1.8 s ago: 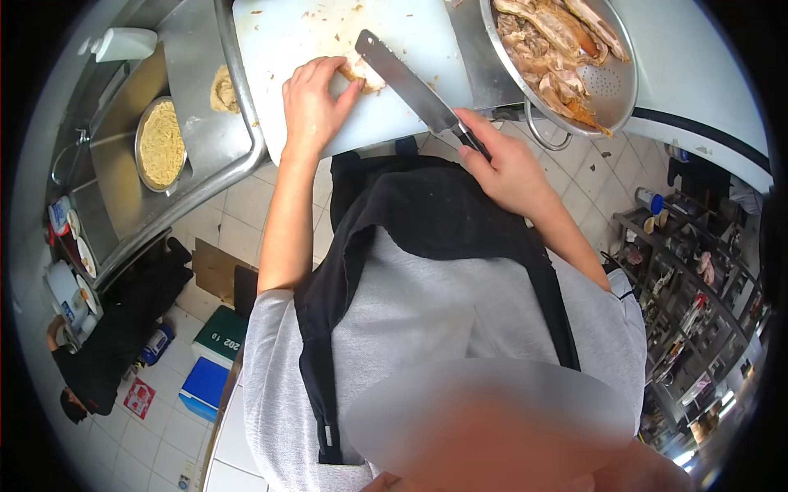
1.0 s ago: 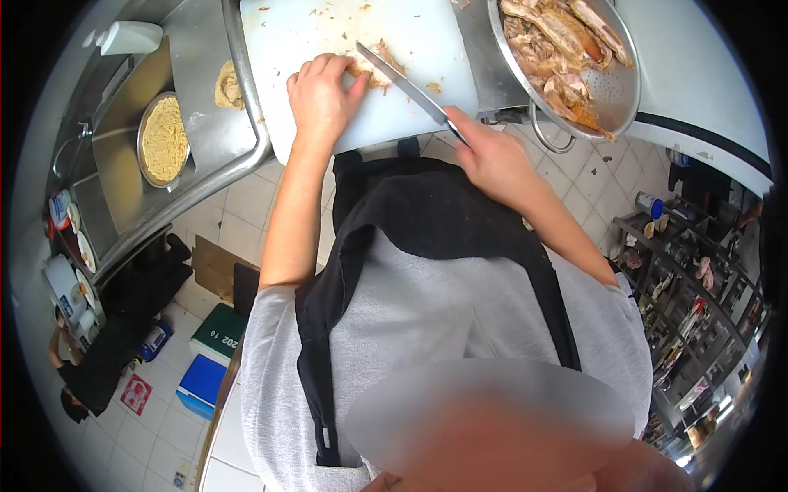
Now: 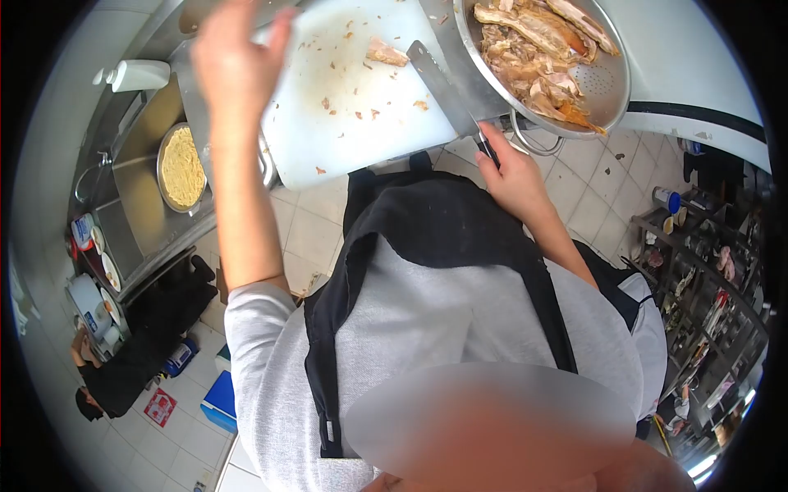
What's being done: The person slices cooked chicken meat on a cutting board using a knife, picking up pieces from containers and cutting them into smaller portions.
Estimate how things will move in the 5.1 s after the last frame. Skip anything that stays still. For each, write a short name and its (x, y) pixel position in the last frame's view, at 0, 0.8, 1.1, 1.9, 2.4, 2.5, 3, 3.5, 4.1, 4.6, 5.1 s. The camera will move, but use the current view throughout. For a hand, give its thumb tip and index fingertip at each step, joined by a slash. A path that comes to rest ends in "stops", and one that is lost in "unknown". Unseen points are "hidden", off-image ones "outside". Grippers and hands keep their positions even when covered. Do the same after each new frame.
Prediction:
steel cleaver with black handle: (448, 96) (440, 91) (437, 86) (383, 105) (391, 107) (394, 109) (404, 110) (399, 118) (384, 110) (364, 95) (370, 97)
pale chunk of chicken meat: (387, 53) (342, 82) (351, 87) (357, 102) (356, 101) (354, 101) (360, 101) (356, 98) stops
left hand: (287, 16)/outside (333, 95)/(326, 76) (341, 106)/(336, 92) (357, 117)/(353, 101) (360, 120)/(356, 111) (363, 123)/(356, 112) (360, 110)/(355, 99) (362, 113)/(355, 102) (359, 112)/(351, 99) (354, 104)/(346, 92) (355, 103)/(346, 92)
right hand: (481, 155)/(483, 123) (471, 141)/(474, 117) (466, 131)/(466, 108) (419, 135)/(403, 102) (437, 146)/(411, 99) (443, 152)/(417, 106) (447, 153)/(425, 105) (444, 160)/(419, 115) (433, 151)/(404, 105) (410, 130)/(378, 88) (412, 129)/(382, 87)

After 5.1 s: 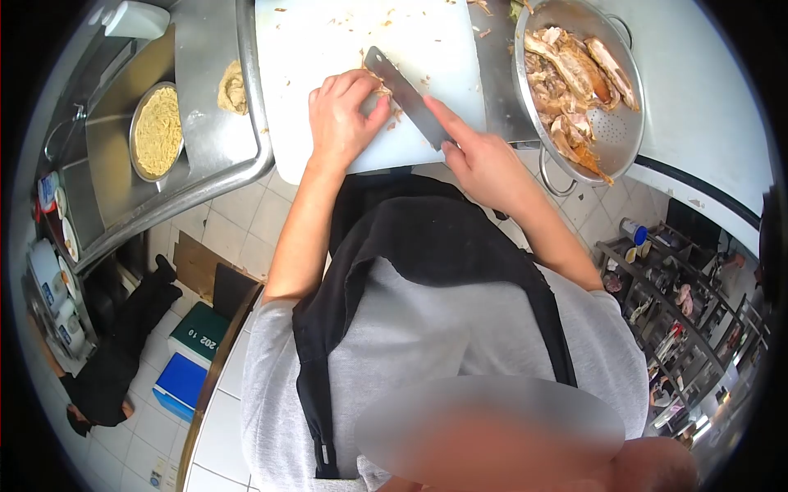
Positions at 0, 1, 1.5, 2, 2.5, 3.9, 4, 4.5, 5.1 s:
steel cleaver with black handle: (411, 101) (414, 105) (406, 103) (405, 104) (384, 90) (435, 91) (434, 103) (421, 96) (414, 87)
pale chunk of chicken meat: (383, 91) (373, 87) (378, 82) (377, 80) (377, 73) stops
left hand: (382, 100)/(376, 86) (361, 102)/(363, 78) (367, 101)/(363, 86) (367, 99)/(362, 83) (362, 94)/(358, 80) (381, 83)/(365, 62) (385, 86)/(370, 63) unknown
right hand: (447, 146)/(429, 95) (450, 152)/(433, 102) (445, 144)/(421, 99) (446, 149)/(423, 104) (420, 134)/(395, 88) (465, 140)/(453, 90) (467, 148)/(453, 98) (457, 146)/(437, 97) (453, 135)/(430, 83)

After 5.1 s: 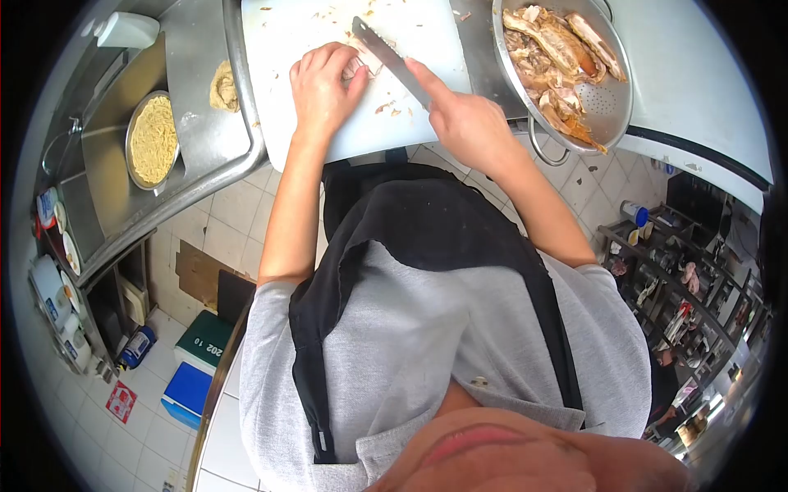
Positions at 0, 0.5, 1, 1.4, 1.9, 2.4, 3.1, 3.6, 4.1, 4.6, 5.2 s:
steel cleaver with black handle: (396, 66) (385, 53) (431, 51) (431, 49) (428, 48) (434, 49) (444, 52) stops
pale chunk of chicken meat: (363, 59) (364, 66) (366, 59) (373, 65) outside outside hidden hidden hidden hidden hidden
left hand: (362, 70)/(356, 53) (365, 74)/(362, 59) (345, 61)/(374, 38) (365, 78)/(355, 70) outside outside outside outside outside outside unknown
right hand: (439, 110)/(412, 61) (421, 90)/(402, 45) (444, 83)/(445, 47) (444, 84)/(444, 46) (441, 83)/(443, 46) (448, 86)/(448, 47) (452, 87)/(456, 47) (451, 87)/(453, 47) (446, 85)/(450, 46) (445, 87)/(445, 50) (445, 85)/(452, 44)

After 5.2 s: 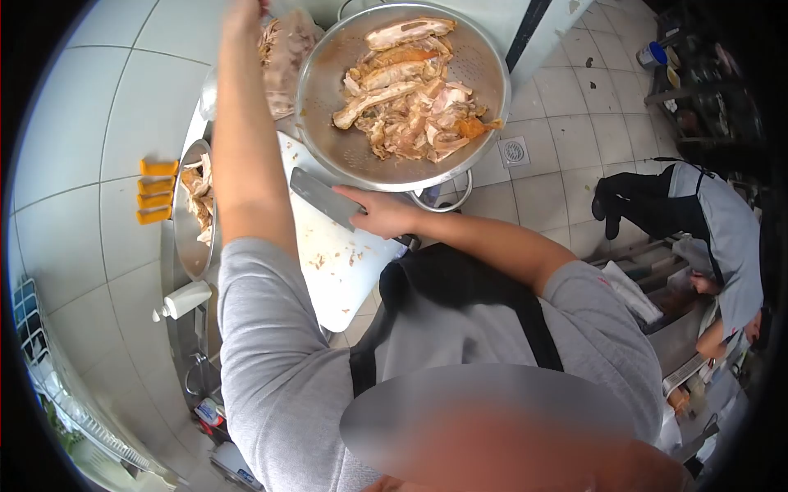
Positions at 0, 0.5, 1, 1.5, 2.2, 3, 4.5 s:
steel cleaver with black handle: (330, 200) (333, 203) (342, 206) (335, 205) (339, 208) (305, 193) (340, 207)
clear plastic bag of chicken strips: (281, 61) (273, 52) (257, 69) stops
left hand: outside (283, 73)/(274, 75) (365, 118)/(354, 100) (354, 123)/(341, 104) (357, 74)/(347, 53) (387, 85)/(371, 84) (379, 89)/(364, 72)
right hand: (356, 220)/(336, 186) (357, 222)/(336, 190) (358, 222)/(336, 188) (358, 222)/(337, 187) (354, 222)/(339, 190) (347, 222)/(351, 211) (354, 220)/(346, 196)

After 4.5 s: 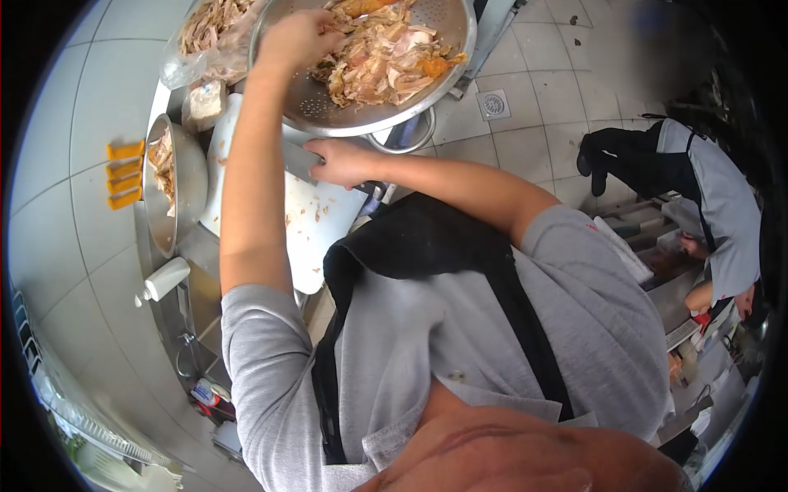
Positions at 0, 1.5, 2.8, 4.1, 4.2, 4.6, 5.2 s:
steel cleaver with black handle: (300, 161) (300, 160) (296, 160) (265, 213) (262, 213) (275, 214) (316, 204)
long chicken piece with browned edge: hidden (359, 3) (271, 206) stops
left hand: (335, 36)/(320, 22) (343, 10)/(345, 13) (230, 225)/(224, 218) (260, 209)/(254, 207) (260, 211)/(252, 209) (264, 211)/(253, 210) (270, 211)/(253, 210)
right hand: (315, 173)/(307, 149) (315, 173)/(307, 149) (315, 174)/(310, 149) (291, 199)/(255, 204) (288, 201)/(256, 204) (304, 204)/(271, 201) (356, 197)/(311, 191)

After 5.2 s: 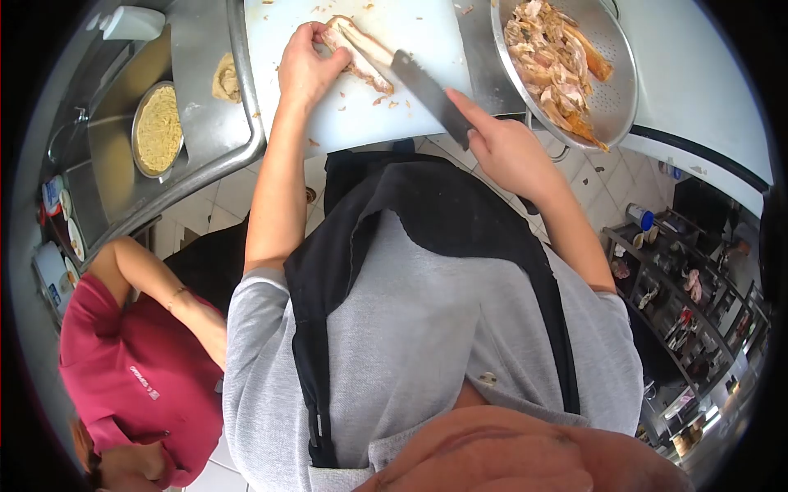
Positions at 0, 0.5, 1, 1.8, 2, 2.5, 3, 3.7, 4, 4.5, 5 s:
steel cleaver with black handle: (433, 98) (379, 53) (378, 39) (359, 28) (349, 54) (358, 58) (363, 72) (329, 92) (326, 88) (323, 93) (319, 87)
long chicken piece with browned edge: (359, 54) (360, 59) (355, 60) (337, 61) (339, 59) (315, 87) (314, 78) (305, 80) (309, 80) (309, 83) hidden
left hand: (344, 51)/(323, 32) (341, 53)/(320, 37) (340, 48)/(317, 28) (324, 85)/(310, 84) (320, 87)/(309, 82) (301, 101)/(294, 83) (307, 91)/(292, 82) (302, 80)/(293, 64) stops
right hand: (474, 134)/(449, 87) (424, 94)/(393, 48) (415, 77)/(392, 36) (414, 90)/(383, 28) (403, 97)/(363, 57) (411, 104)/(373, 57) (400, 105)/(375, 56) (364, 124)/(339, 77) (368, 129)/(341, 79) (369, 131)/(335, 85) (367, 131)/(332, 78)

